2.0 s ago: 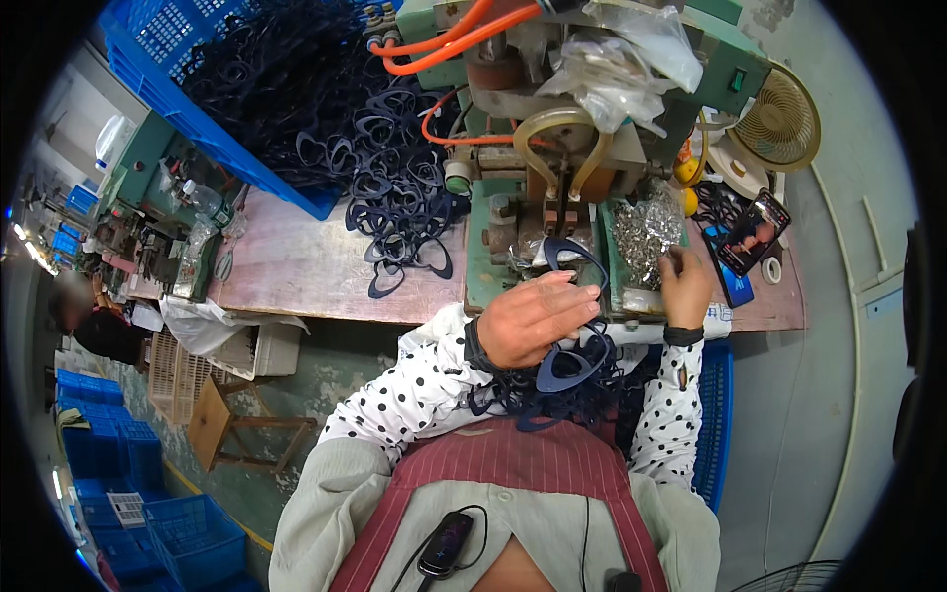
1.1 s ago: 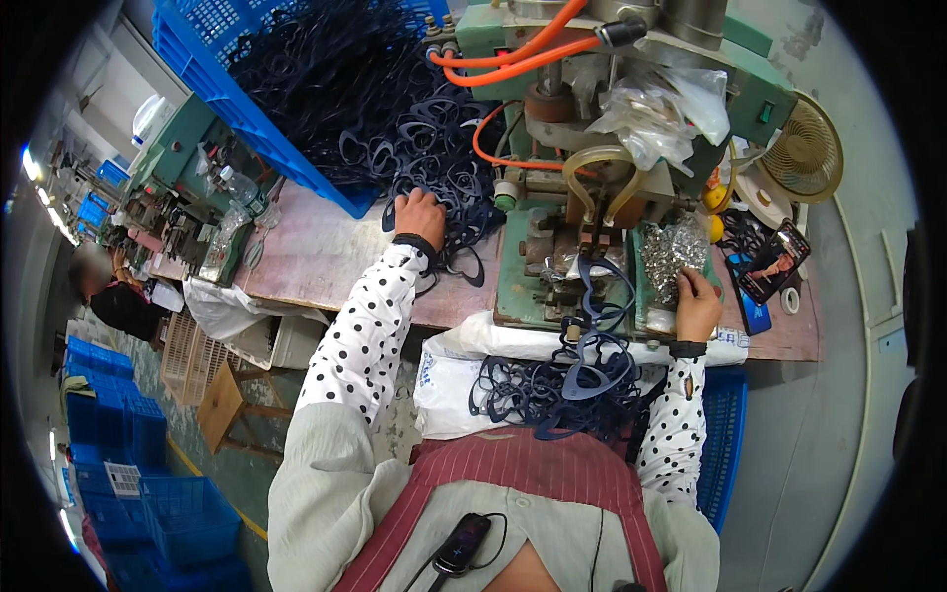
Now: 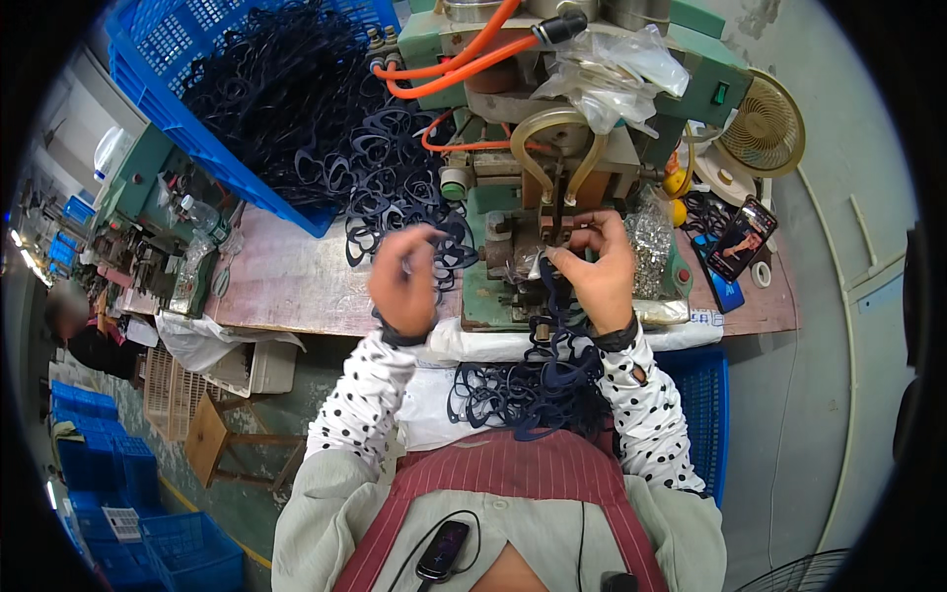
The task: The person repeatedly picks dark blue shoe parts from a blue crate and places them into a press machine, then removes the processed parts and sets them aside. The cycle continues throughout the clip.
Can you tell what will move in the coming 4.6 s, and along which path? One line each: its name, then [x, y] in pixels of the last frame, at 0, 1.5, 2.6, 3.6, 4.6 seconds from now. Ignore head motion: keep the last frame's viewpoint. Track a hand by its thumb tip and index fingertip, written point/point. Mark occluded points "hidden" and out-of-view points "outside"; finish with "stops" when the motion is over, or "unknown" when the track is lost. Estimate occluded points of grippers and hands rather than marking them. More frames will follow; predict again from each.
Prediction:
navy heart-shaped glasses frame: [434, 249] [567, 323] [567, 323] hidden hidden
navy heart-shaped glasses frame: hidden hidden [398, 230] [444, 196] [564, 323]
left hand: [420, 247]/[422, 229] [556, 341]/[576, 323] [397, 198]/[393, 207] [480, 221]/[489, 205] [560, 329]/[589, 314]
right hand: [552, 251]/[574, 222] [653, 260]/[655, 260] [640, 252]/[641, 246] [554, 246]/[584, 215] [659, 263]/[669, 252]

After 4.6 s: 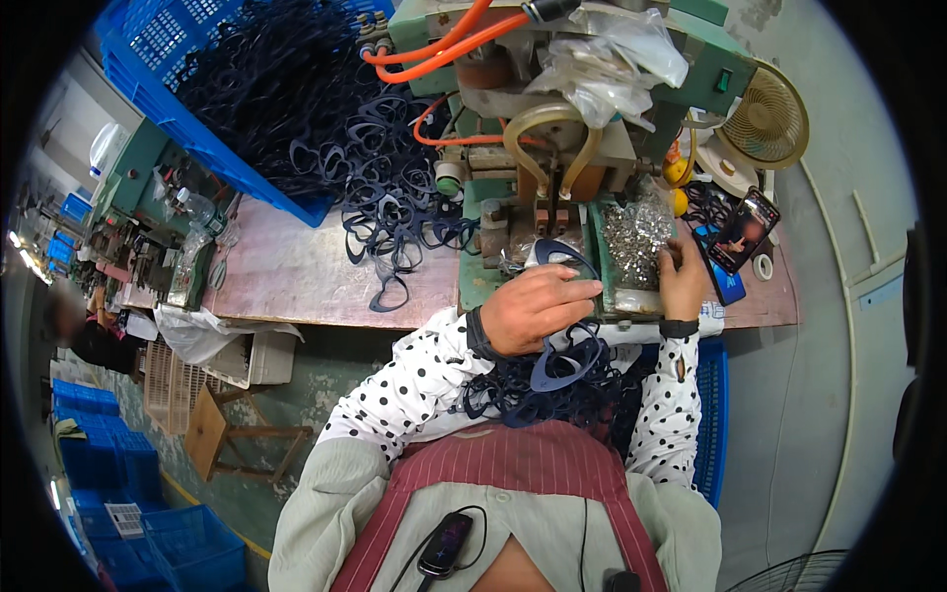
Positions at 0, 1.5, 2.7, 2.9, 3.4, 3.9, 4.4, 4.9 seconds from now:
navy heart-shaped glasses frame: hidden [412, 259] [543, 308] [553, 309] [560, 309] [560, 313] stops
navy heart-shaped glasses frame: hidden hidden [501, 403] [539, 372] [565, 360] [567, 357] [571, 348] [559, 343]
left hand: [559, 320]/[588, 305] [416, 252]/[420, 234] [534, 302]/[537, 313] [551, 295]/[559, 309] [559, 290]/[569, 308] [541, 290]/[563, 316] [562, 390]/[565, 354] [571, 362]/[579, 340]
right hand: [661, 254]/[670, 243] [643, 245]/[641, 242] [556, 233]/[583, 203] [604, 226]/[621, 202] [661, 241]/[674, 230] [635, 253]/[645, 253] [649, 249]/[652, 244] [611, 239]/[610, 230]

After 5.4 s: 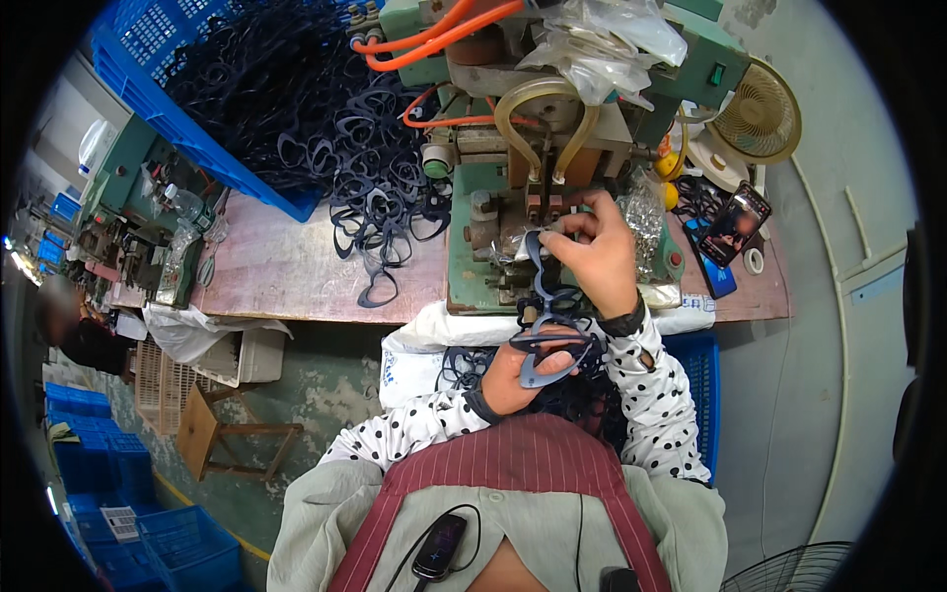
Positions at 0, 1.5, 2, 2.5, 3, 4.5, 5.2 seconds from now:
navy heart-shaped glasses frame: [550, 342] [560, 307] [558, 307] [558, 307] [551, 298] hidden hidden
navy heart-shaped glasses frame: [380, 275] [380, 275] [381, 276] [383, 269] [408, 240] [552, 309] [557, 306]
bunch of navy glasses frames: [547, 394] [547, 394] [547, 394] [547, 394] [547, 394] [547, 394] [605, 397]
left hand: [566, 360]/[578, 341] [530, 321]/[549, 302] [379, 269]/[376, 261] [360, 246]/[375, 248] [414, 243]/[412, 219] [524, 338]/[537, 310] [587, 408]/[590, 397]
right hand: [545, 237]/[569, 203] [635, 246]/[638, 246] [642, 243]/[646, 243] [610, 234]/[608, 224] [548, 233]/[576, 201] [629, 244]/[636, 242] [639, 233]/[642, 231]

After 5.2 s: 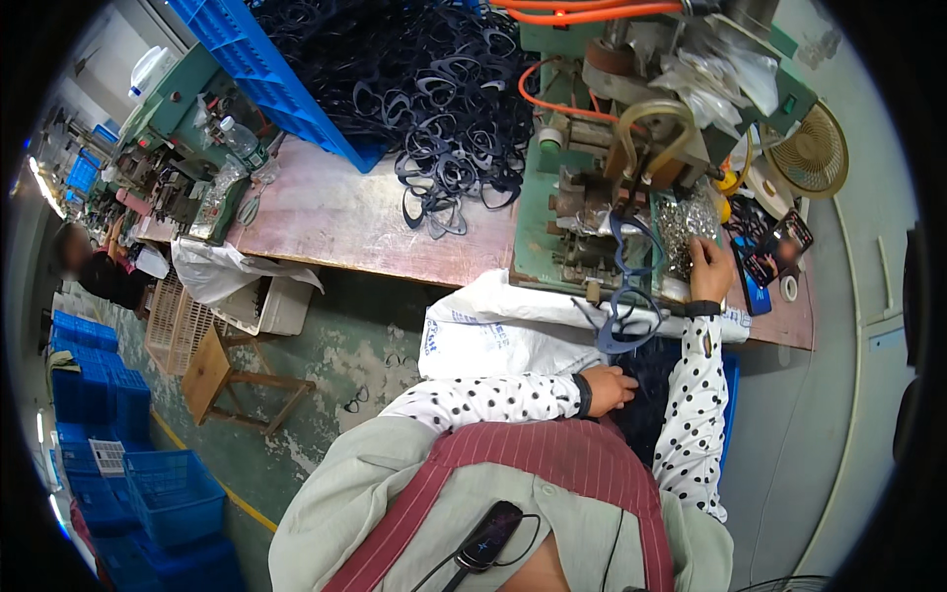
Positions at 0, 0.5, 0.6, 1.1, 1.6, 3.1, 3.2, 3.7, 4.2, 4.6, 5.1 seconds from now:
navy heart-shaped glasses frame: hidden hidden hidden [458, 221] [455, 178] [614, 296] [616, 296] [619, 294] [619, 294] [613, 295] hidden
navy heart-shaped glasses frame: hidden hidden hidden hidden hidden hidden hidden [408, 215] [409, 172] [423, 164] [555, 251]
left hand: [618, 401]/[622, 391] [486, 194]/[503, 169] [480, 186]/[504, 163] [465, 240]/[489, 229] [461, 174]/[456, 182] [614, 298]/[646, 285] [615, 299]/[647, 287] [431, 222]/[419, 217] [417, 176]/[411, 173] [429, 156]/[416, 148] [580, 264]/[589, 236]
right hand: [693, 238]/[695, 238] [701, 248]/[704, 243] [700, 251]/[702, 245] [699, 251]/[700, 248] [680, 240]/[680, 231] [683, 266]/[699, 257] [678, 259]/[690, 256] [701, 250]/[702, 248] [691, 244]/[691, 239] [643, 233]/[646, 213] [621, 214]/[646, 192]

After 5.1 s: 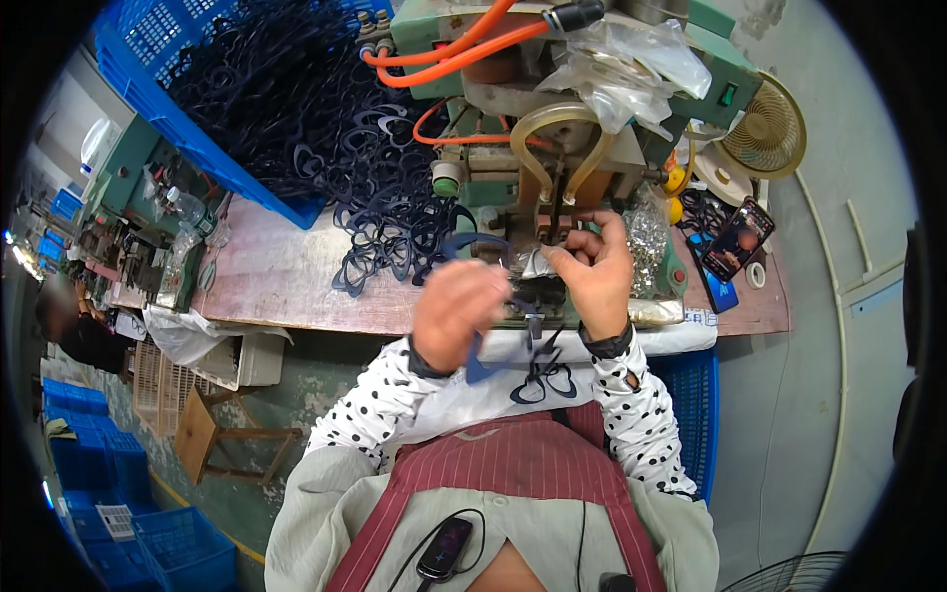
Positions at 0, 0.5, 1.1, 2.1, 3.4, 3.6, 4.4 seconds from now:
navy heart-shaped glasses frame: [476, 303] [557, 326] [562, 326] [562, 326] hidden hidden hidden
navy heart-shaped glasses frame: hidden hidden hidden [531, 269] [561, 326] stops
left hand: [504, 312]/[505, 286] [563, 348]/[581, 320] [431, 276]/[438, 263] [557, 336]/[574, 313] [553, 341]/[582, 329] [474, 311]/[479, 296] [376, 210]/[384, 218]
right hand: [545, 250]/[573, 220] [635, 266]/[649, 252] [635, 262]/[642, 257] [582, 261]/[582, 249] [639, 266]/[646, 265] [647, 264]/[651, 265] [630, 256]/[630, 246]

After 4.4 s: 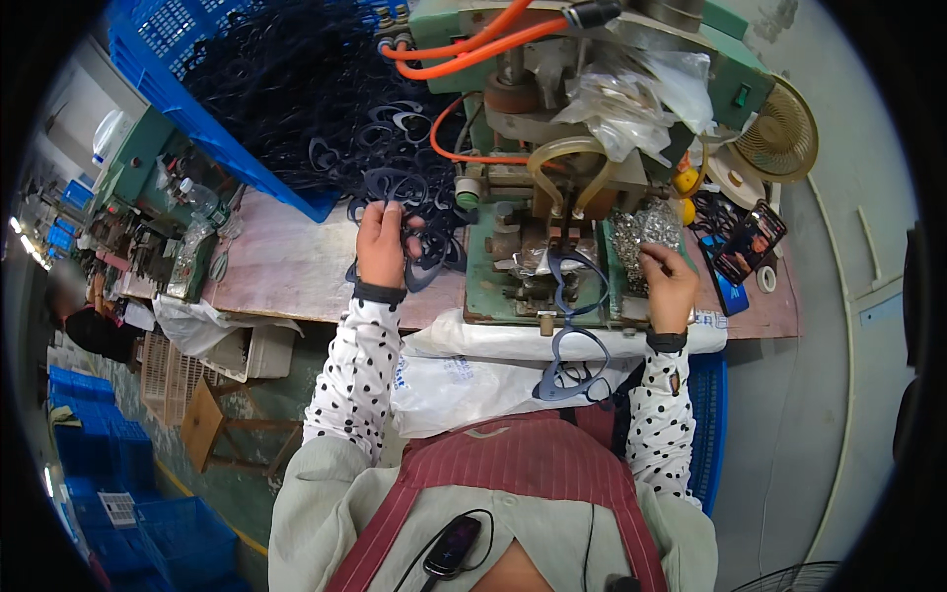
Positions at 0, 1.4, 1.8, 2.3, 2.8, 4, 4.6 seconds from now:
navy heart-shaped glasses frame: [392, 198] [572, 322] [573, 322] [573, 322] [573, 322] hidden hidden
navy heart-shaped glasses frame: hidden hidden hidden hidden [413, 232] [556, 327] [570, 322]
left hand: [393, 203]/[400, 211] [568, 298]/[578, 298] [542, 323]/[546, 325] [444, 213]/[442, 203] [414, 228]/[403, 220] [562, 316]/[576, 306] [565, 297]/[583, 290]
right hand: [644, 256]/[645, 247] [645, 272]/[655, 259] [636, 271]/[648, 262] [656, 261]/[657, 258] [651, 247]/[654, 239] [579, 242]/[609, 207] [658, 269]/[670, 257]

